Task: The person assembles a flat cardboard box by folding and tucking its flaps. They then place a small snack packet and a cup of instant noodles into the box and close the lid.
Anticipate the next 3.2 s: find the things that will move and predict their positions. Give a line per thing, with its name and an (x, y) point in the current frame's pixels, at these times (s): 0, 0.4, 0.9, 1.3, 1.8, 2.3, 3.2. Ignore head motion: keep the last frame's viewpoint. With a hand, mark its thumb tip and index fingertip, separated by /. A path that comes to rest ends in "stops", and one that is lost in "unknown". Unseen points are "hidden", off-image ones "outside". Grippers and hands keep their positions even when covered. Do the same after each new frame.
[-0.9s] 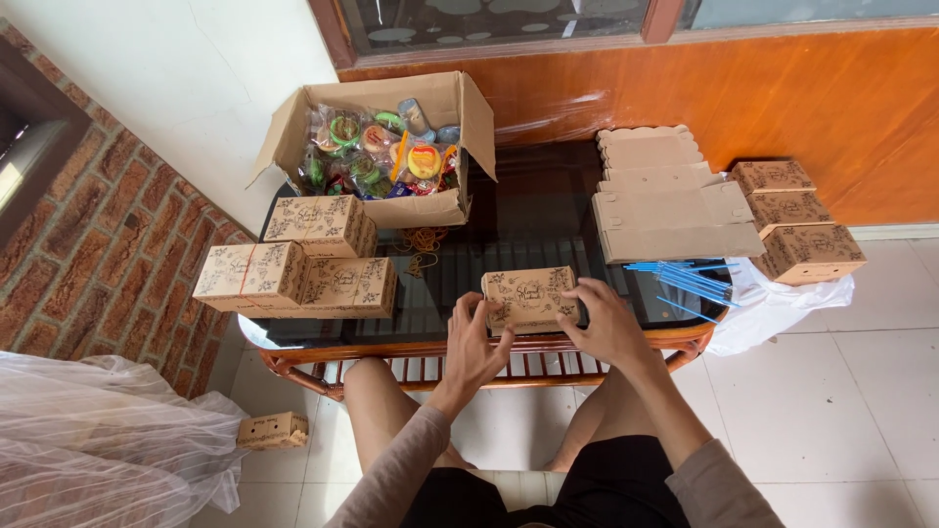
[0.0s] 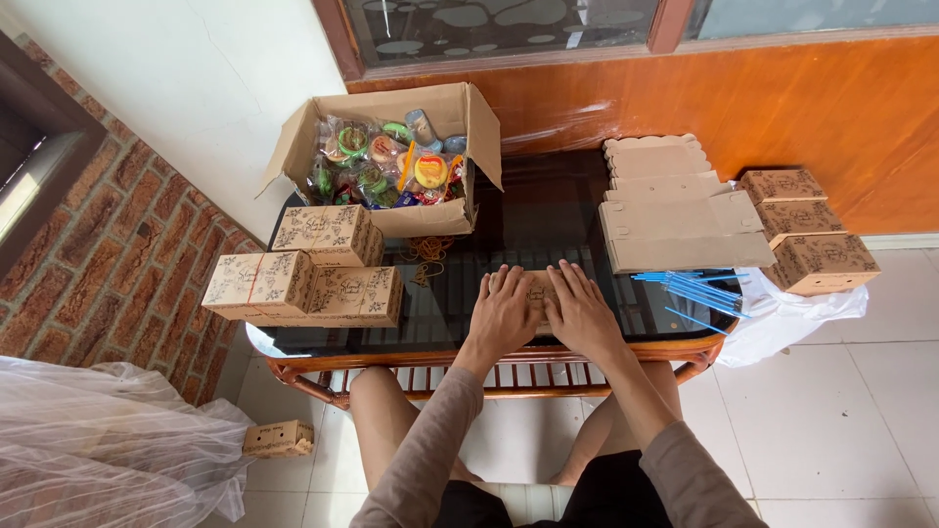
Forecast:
printed brown cardboard snack box: (538, 301) (537, 300) (534, 305) (530, 319) stops
left hand: (532, 309)/(534, 280) (511, 292)/(498, 257) (498, 306)/(485, 285) (493, 326)/(477, 301) (470, 316)/(463, 295) (413, 298)/(402, 271) (423, 305)/(415, 276)
right hand: (546, 303)/(547, 272) (566, 298)/(576, 271) (567, 300)/(573, 275) (560, 314)/(564, 290) (559, 296)/(577, 271) (427, 279)/(419, 273) (444, 274)/(447, 277)

